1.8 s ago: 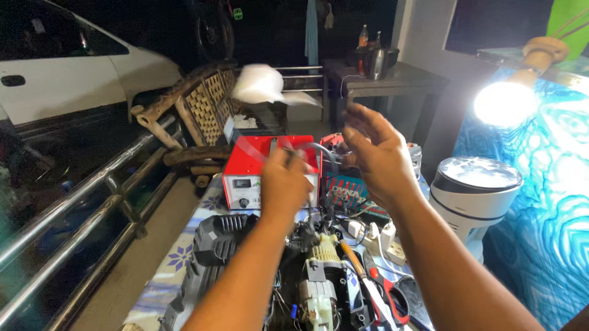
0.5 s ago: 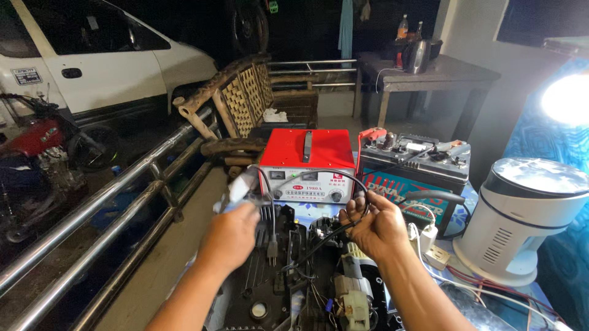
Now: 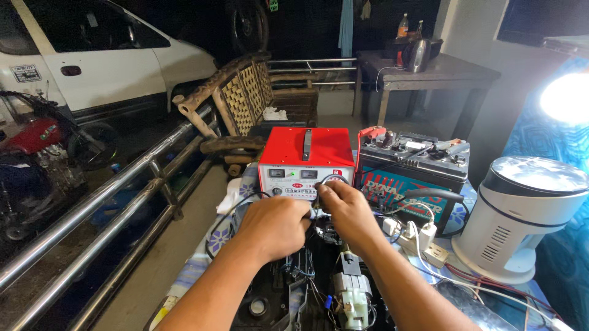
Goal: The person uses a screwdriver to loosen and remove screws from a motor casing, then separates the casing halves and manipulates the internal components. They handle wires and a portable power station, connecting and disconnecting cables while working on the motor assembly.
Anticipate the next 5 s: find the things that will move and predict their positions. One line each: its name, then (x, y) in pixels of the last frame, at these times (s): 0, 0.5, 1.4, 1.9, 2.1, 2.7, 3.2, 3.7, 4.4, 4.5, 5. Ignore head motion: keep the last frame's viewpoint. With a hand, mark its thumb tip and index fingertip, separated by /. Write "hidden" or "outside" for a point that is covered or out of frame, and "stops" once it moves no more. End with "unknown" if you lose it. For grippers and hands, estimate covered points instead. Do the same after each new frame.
black and yellow KOOXU casing half: (267, 278) (267, 278) (267, 278) (257, 263) (260, 265) (251, 253) (286, 244) (330, 238) (340, 236) (340, 242) (368, 267)
black power cord: (241, 201) (316, 180) (240, 175) (202, 221) (205, 225) (226, 235) (252, 247) (253, 256) stops
left hand: (304, 223)/(300, 223) (292, 194)/(288, 189) (205, 175)/(209, 166) (241, 231)/(241, 216) (240, 236)/(235, 219) (241, 217)/(234, 203) (276, 190)/(275, 190) (307, 214)/(304, 225) (311, 221)/(294, 210) (313, 225)/(295, 212) (339, 259)/(313, 241)
right hand: (323, 188)/(316, 194) (320, 200)/(317, 198) (342, 236)/(343, 229) (342, 239)/(343, 231) (340, 240)/(342, 232) (230, 309)/(222, 299) (279, 269)/(289, 274) (373, 246)/(348, 250) (364, 245)/(365, 236) (373, 287)/(378, 266) (396, 286)/(413, 306)

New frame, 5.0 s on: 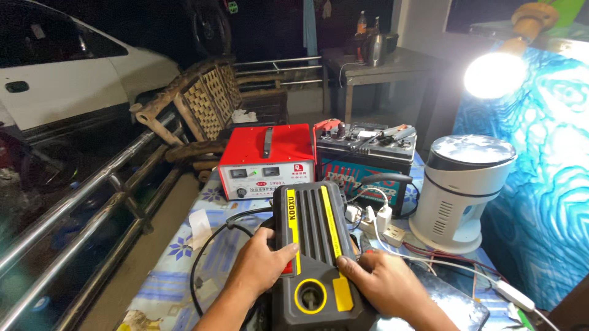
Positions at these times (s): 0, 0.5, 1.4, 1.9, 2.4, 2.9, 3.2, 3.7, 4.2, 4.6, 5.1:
black and yellow KOOXU casing half: (315, 250) (306, 251) (313, 247) (312, 233) (299, 221) (298, 223) (303, 242) (293, 255) (303, 256) (303, 258) (309, 257)
left hand: (293, 247)/(270, 234) (289, 247)/(269, 241) (268, 226)/(261, 229) (254, 197)/(248, 199) (247, 182)/(246, 176) (226, 194)/(216, 201) (275, 222)/(258, 202) (275, 236)/(253, 245) (292, 254)/(277, 248) (289, 246)/(265, 238) (301, 247)/(266, 222)
right hand: (345, 265)/(364, 281) (356, 255)/(361, 238) (325, 247)/(346, 221) (337, 221)/(336, 194) (340, 204)/(342, 184) (362, 198)/(354, 193) (362, 175)/(354, 177) (348, 207)/(350, 198) (331, 189)/(331, 189) (327, 199)/(337, 188) (332, 202)/(342, 193)

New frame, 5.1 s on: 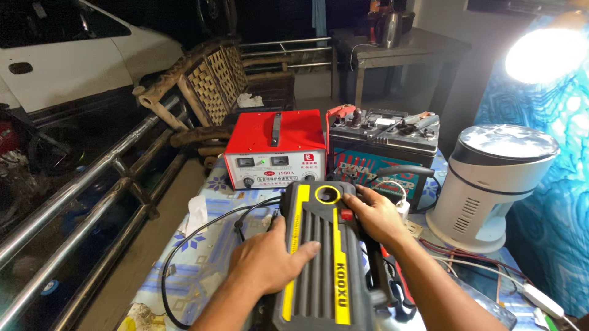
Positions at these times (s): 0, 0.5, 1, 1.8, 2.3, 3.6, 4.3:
left hand: (313, 246)/(275, 217) (321, 244)/(277, 216) (332, 254)/(281, 210) (319, 257)/(283, 216) (317, 261)/(282, 219) (293, 294)/(291, 253) (321, 269)/(279, 227)
right hand: (347, 196)/(358, 187) (338, 212)/(366, 190) (338, 214)/(362, 192) (341, 228)/(364, 200) (340, 240)/(357, 202) (358, 224)/(358, 212) (371, 226)/(358, 221)

